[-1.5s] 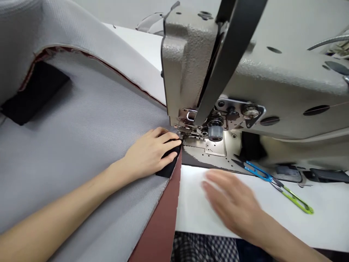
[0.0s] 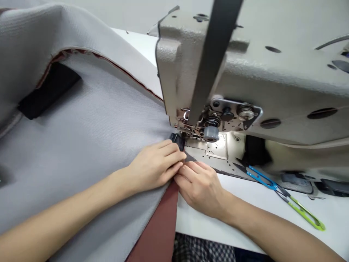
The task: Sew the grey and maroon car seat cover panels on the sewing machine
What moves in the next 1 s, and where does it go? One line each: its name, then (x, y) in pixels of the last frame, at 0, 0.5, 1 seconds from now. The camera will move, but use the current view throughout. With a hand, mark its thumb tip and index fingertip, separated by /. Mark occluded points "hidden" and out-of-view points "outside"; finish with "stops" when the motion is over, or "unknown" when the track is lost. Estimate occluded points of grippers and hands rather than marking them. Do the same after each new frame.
grey and maroon car seat cover: (93, 135) (105, 144) (106, 155)
left hand: (181, 156)/(182, 154) (176, 158)/(175, 154) (174, 164)/(174, 159)
right hand: (180, 177)/(181, 183) (180, 193)/(185, 204) (181, 199)/(185, 204)

